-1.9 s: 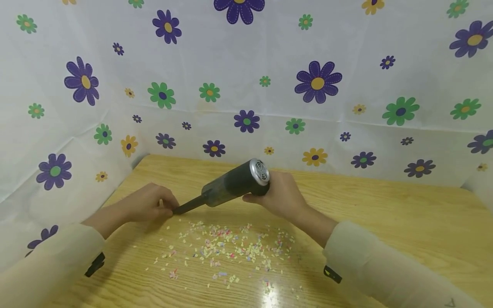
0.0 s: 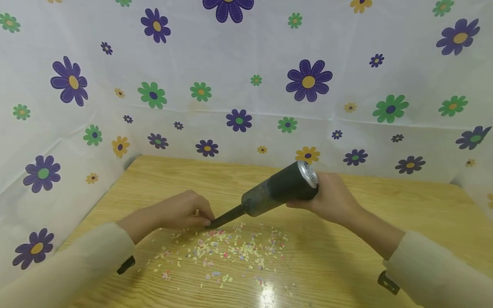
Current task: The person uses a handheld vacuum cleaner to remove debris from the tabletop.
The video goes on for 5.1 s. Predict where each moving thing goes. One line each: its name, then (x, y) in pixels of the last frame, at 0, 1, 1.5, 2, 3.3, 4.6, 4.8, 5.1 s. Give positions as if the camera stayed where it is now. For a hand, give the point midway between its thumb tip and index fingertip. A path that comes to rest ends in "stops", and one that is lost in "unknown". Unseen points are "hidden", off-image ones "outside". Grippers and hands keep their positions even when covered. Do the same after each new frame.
black handheld vacuum cleaner: (273, 192) (299, 190) (312, 189) (327, 189) (363, 199) (317, 190) (324, 191) (327, 194)
left hand: (206, 219) (228, 219) (239, 218) (253, 215) (280, 223) (246, 217) (251, 221) (252, 225)
right hand: (281, 191) (304, 191) (317, 190) (330, 192) (367, 202) (321, 193) (327, 194) (330, 197)

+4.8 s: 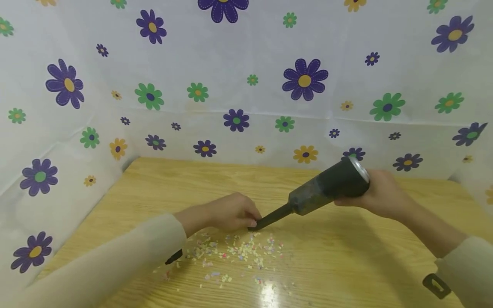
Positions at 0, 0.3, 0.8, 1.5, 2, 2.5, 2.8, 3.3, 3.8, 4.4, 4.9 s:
black handheld vacuum cleaner: (322, 189) (325, 193) (322, 199) (318, 201) (329, 184) (339, 191) (339, 194) (343, 197) (355, 193) (358, 209) (376, 228)
left hand: (250, 220) (251, 224) (247, 233) (244, 238) (257, 213) (265, 225) (265, 230) (268, 235) (279, 228) (278, 246) (289, 267)
right hand: (325, 192) (328, 196) (324, 200) (321, 200) (333, 187) (340, 192) (341, 196) (342, 196) (354, 193) (358, 204) unknown

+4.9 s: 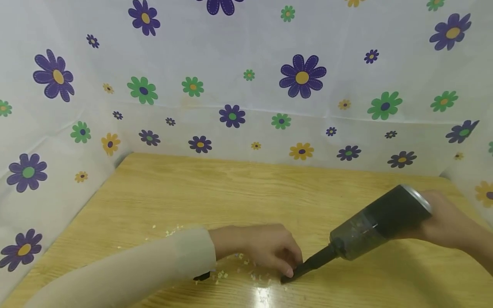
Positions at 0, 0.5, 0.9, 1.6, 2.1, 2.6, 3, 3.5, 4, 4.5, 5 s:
black handheld vacuum cleaner: (371, 227) (353, 221) (339, 223) (341, 213) (350, 203) (340, 203) (330, 206) (335, 207) (335, 210) (329, 218) (322, 223)
left hand: (284, 265) (271, 262) (258, 261) (255, 256) (257, 239) (248, 234) (242, 239) (243, 245) (246, 250) (240, 255) (234, 260)

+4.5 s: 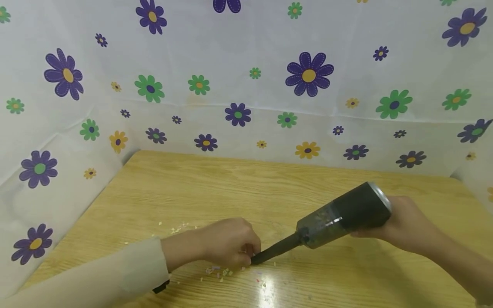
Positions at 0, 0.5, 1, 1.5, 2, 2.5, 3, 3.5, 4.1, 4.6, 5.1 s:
black handheld vacuum cleaner: (335, 218) (328, 223) (342, 226) (356, 214) (326, 211) (312, 205) (295, 199) (315, 195) (308, 204) (307, 215) (300, 224)
left hand: (245, 254) (239, 258) (250, 267) (266, 251) (241, 240) (230, 230) (220, 221) (235, 220) (228, 235) (225, 250) (218, 261)
right hand: (340, 218) (333, 221) (346, 224) (359, 213) (330, 212) (316, 208) (300, 201) (318, 200) (312, 207) (311, 215) (304, 220)

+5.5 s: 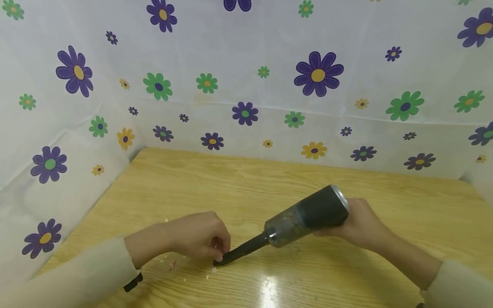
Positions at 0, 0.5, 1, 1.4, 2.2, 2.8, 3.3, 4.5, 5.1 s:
black handheld vacuum cleaner: (300, 220) (286, 230) (255, 235) (239, 227) (204, 222) (227, 211) (250, 208) (284, 209) (285, 215)
left hand: (217, 252) (203, 264) (180, 260) (168, 252) (147, 246) (171, 234) (189, 235) (215, 233) (216, 243)
right hand: (303, 217) (292, 227) (265, 231) (250, 224) (218, 218) (239, 208) (261, 207) (293, 207) (294, 209)

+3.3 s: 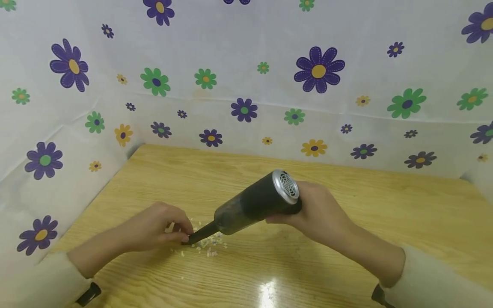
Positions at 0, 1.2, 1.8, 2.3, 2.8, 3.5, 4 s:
black handheld vacuum cleaner: (249, 206) (283, 207) (284, 213) (291, 208) (263, 210) (225, 196) (217, 187)
left hand: (187, 233) (213, 231) (214, 241) (218, 236) (194, 237) (162, 219) (161, 207)
right hand: (260, 205) (292, 205) (293, 208) (298, 207) (271, 208) (235, 198) (226, 191)

